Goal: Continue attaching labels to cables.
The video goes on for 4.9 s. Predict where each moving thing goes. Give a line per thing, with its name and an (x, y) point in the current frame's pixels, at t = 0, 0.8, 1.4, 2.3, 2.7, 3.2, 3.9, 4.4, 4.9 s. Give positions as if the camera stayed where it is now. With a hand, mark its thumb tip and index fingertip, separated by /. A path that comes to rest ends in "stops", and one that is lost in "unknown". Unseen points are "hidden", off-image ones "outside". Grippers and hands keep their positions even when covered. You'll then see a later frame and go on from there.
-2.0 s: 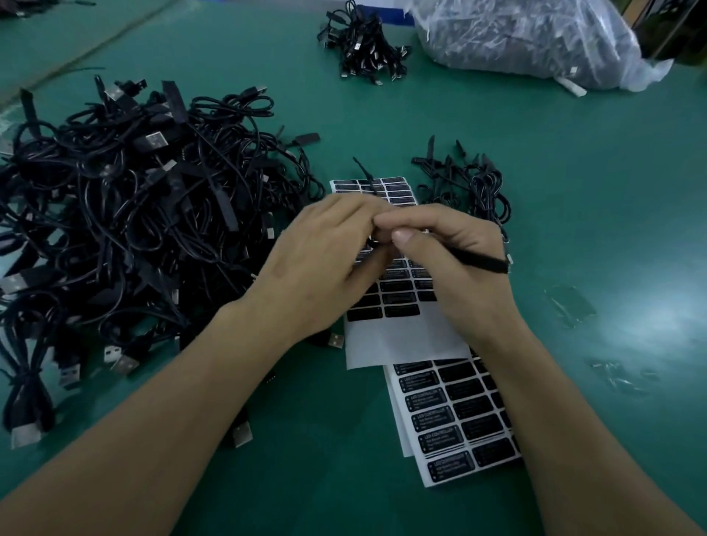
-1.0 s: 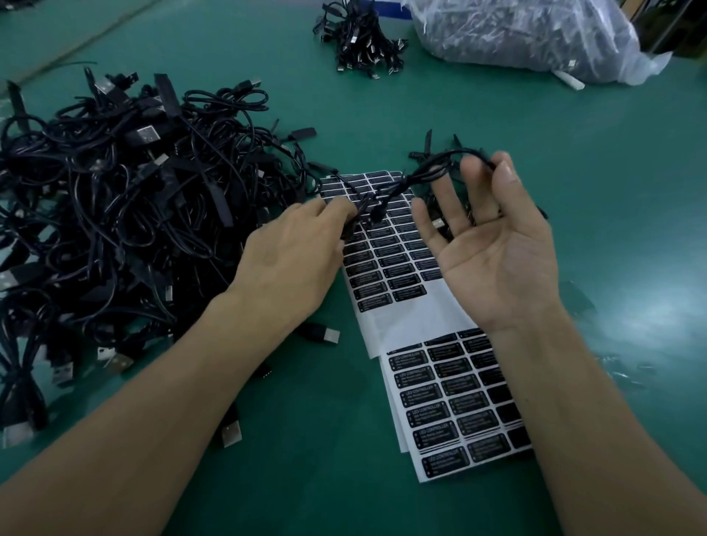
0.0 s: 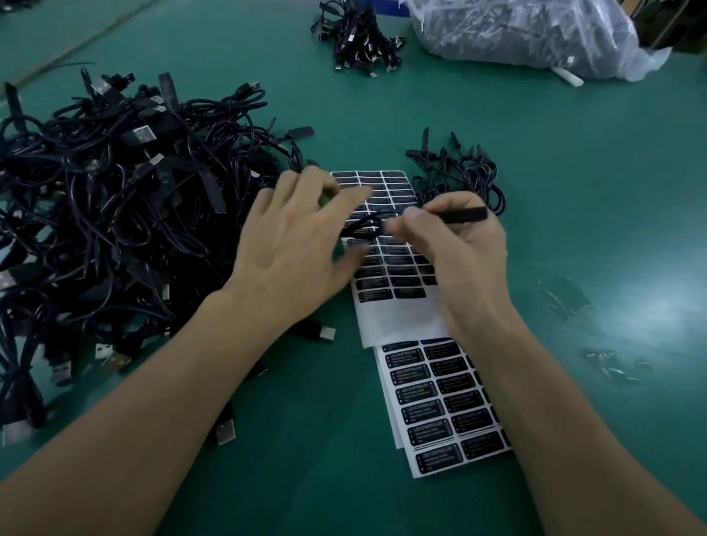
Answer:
black bundled USB cable: (370, 225) (396, 223) (401, 243) (382, 230) (376, 219) (380, 224) (383, 227) (383, 226) (379, 221)
partly used sheet of black labels: (389, 254) (389, 254) (389, 254) (392, 205) (391, 229) (392, 234) (393, 242) stops
small black label: (409, 293) (409, 293) (409, 293) (401, 284) (390, 273) (388, 268) (389, 269) hidden hidden
left hand: (360, 240)/(357, 187) (394, 217)/(384, 240) (395, 243)/(383, 262) (427, 297)/(371, 260) (410, 282)/(362, 250) (410, 275)/(369, 255) (402, 269)/(368, 260) (387, 263)/(359, 260) (400, 265)/(358, 258)
right hand: (406, 216)/(422, 212) (406, 203)/(400, 235) (455, 215)/(459, 208) (425, 228)/(429, 204) (413, 268)/(416, 222) (402, 267)/(416, 214) (400, 268)/(403, 232) (399, 269)/(413, 224) (402, 271)/(405, 230)

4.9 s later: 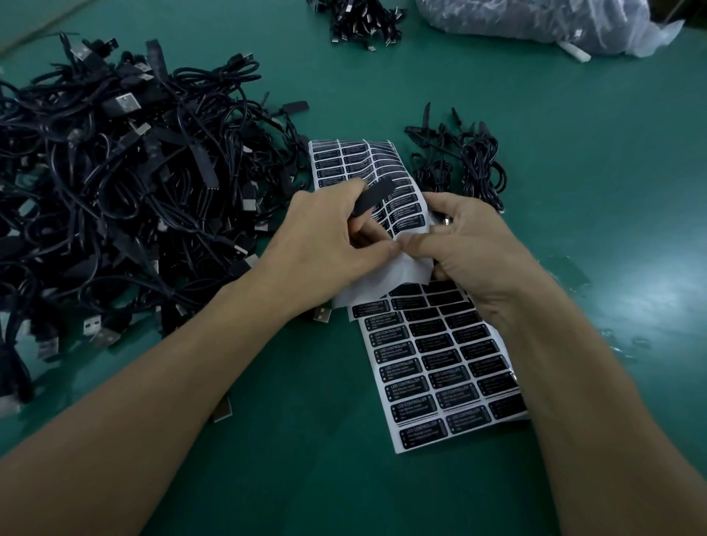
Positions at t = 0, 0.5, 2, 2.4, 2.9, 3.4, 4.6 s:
black bundled USB cable: (373, 196) (358, 187) (329, 168) (330, 165) (333, 165) (378, 184) (387, 200)
small black label: hidden hidden (385, 200) (388, 193) (389, 195) (432, 130) (403, 170)
left hand: (395, 243)/(352, 234) (377, 235)/(336, 222) (374, 194)/(334, 203) (370, 217)/(329, 198) (373, 212)/(331, 202) (360, 192)/(360, 232) (383, 213)/(386, 238)
right hand: (397, 249)/(401, 208) (408, 245)/(428, 188) (385, 211)/(379, 222) (387, 200)/(384, 204) (385, 200)/(385, 206) (409, 171)/(427, 144) (399, 187)/(395, 191)

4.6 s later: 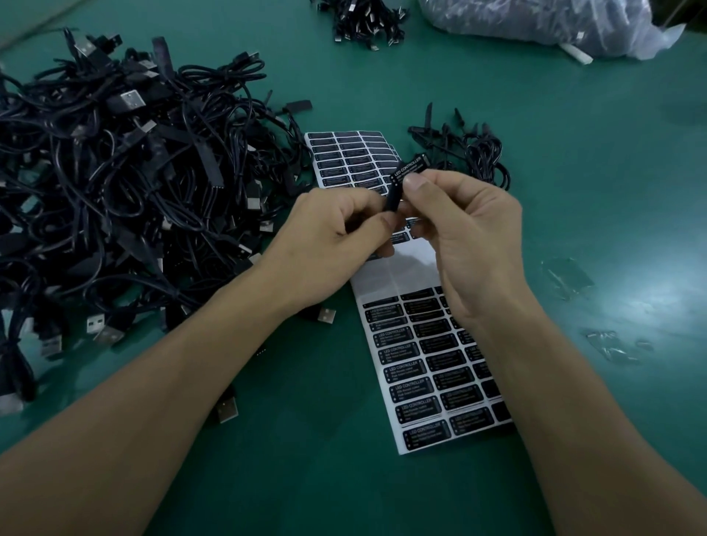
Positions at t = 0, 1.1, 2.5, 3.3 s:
black bundled USB cable: (392, 199) (387, 195) (388, 180) (387, 186)
small black label: (410, 168) (397, 183) (399, 178) (399, 177)
left hand: (388, 212)/(391, 237) (378, 205)/(378, 243) (373, 193)/(373, 235) (379, 196)/(367, 242)
right hand: (405, 185)/(401, 189) (400, 183)/(395, 187) (392, 190)/(392, 188) (388, 185)/(420, 158)

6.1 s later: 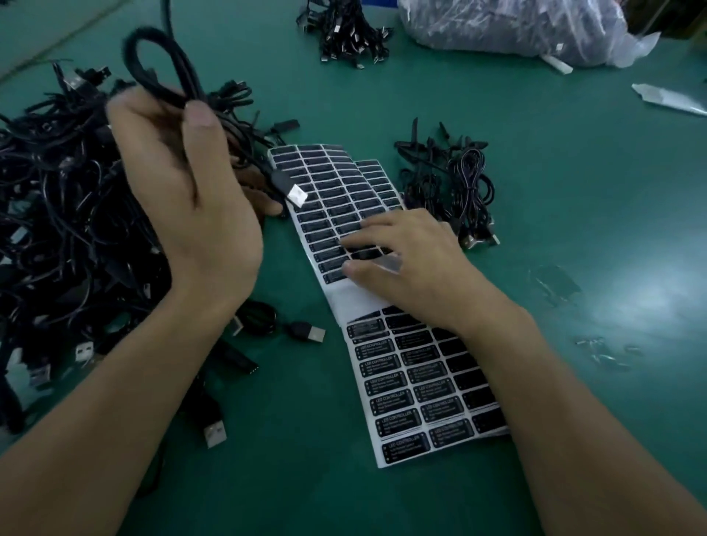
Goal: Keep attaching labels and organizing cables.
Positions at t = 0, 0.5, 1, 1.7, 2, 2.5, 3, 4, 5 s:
partly used sheet of black labels: (345, 221) (354, 248) (354, 248) (354, 248) (354, 248) (354, 248) (355, 236) (376, 227) (376, 229)
black bundled USB cable: hidden (317, 199) (298, 216) (266, 185) (295, 229) (369, 230) (344, 195) (333, 201) (332, 201)
small black label: (336, 275) (335, 290) (335, 290) (335, 290) (335, 290) (335, 290) (344, 290) (350, 257) hidden
right hand: (343, 259)/(340, 236) (347, 213)/(337, 225) (432, 162)/(409, 157) (389, 209)/(382, 211) (399, 213)/(391, 198) (370, 228)/(383, 195) (354, 277)/(364, 200) (379, 246)/(379, 187) (376, 242)/(369, 204)

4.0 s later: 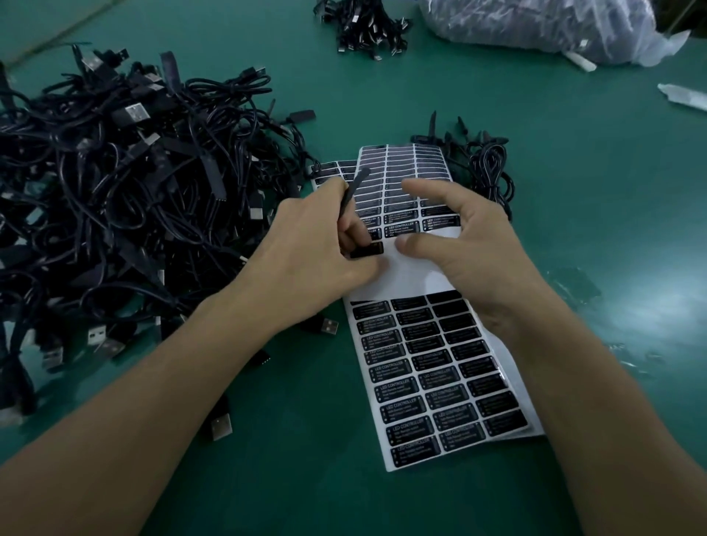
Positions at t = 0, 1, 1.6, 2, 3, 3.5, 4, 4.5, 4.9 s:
partly used sheet of black labels: (400, 219) (399, 222) (398, 222) (393, 230) (383, 250) stops
black bundled USB cable: (352, 191) (352, 191) (348, 190) (289, 157) (309, 167) (317, 168) (341, 178) (324, 178) (327, 181)
small black label: (368, 250) hidden hidden (357, 224) (369, 209) (375, 202) (381, 230) (377, 218) (394, 193)
left hand: (386, 256)/(343, 232) (381, 250)/(343, 232) (366, 242)/(338, 230) (335, 208)/(292, 195) (360, 216)/(313, 207) (367, 223)/(322, 208) (363, 184)/(356, 220) (357, 208)/(325, 210) (368, 199)/(335, 218)
right hand: (396, 240)/(399, 179) (393, 236)/(388, 197) (392, 237)/(389, 197) (390, 255)/(406, 173) (366, 229)/(373, 233) (382, 216)/(375, 222) (409, 195)/(407, 202) (381, 218)/(378, 223) (398, 196)/(396, 204)

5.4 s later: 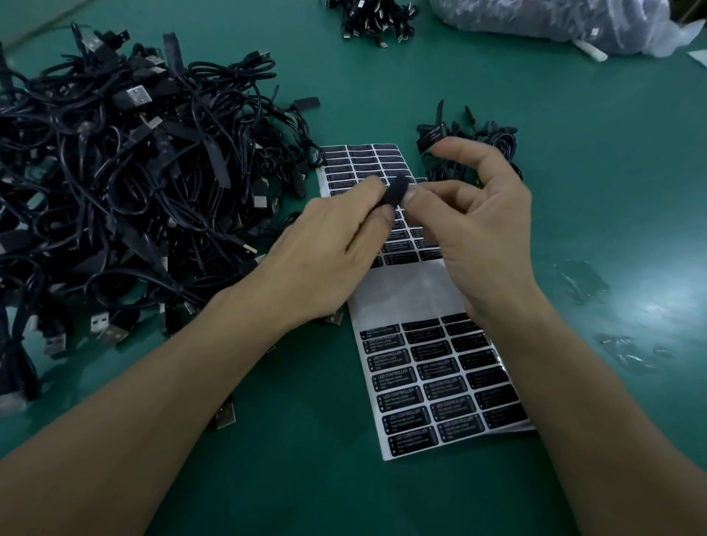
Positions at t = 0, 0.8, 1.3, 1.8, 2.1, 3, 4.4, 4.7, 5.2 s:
small black label: (432, 137) (427, 165) (395, 185) (395, 188) (395, 187) (395, 189) (398, 180) (400, 179) (401, 200)
left hand: (391, 203)/(381, 232) (381, 200)/(380, 235) (381, 208)/(389, 229) (384, 210)/(399, 218) (386, 212)/(401, 217) (392, 214)/(401, 217) (382, 205)/(395, 214) (382, 207)/(392, 222) (387, 209)/(394, 229)
right hand: (405, 189)/(432, 146) (426, 172)/(427, 177) (399, 194)/(392, 205) (400, 190)/(393, 200) (402, 189)/(395, 199) (400, 187)/(394, 193) (386, 185)/(401, 194) (383, 186)/(399, 170) (410, 166)/(398, 189)

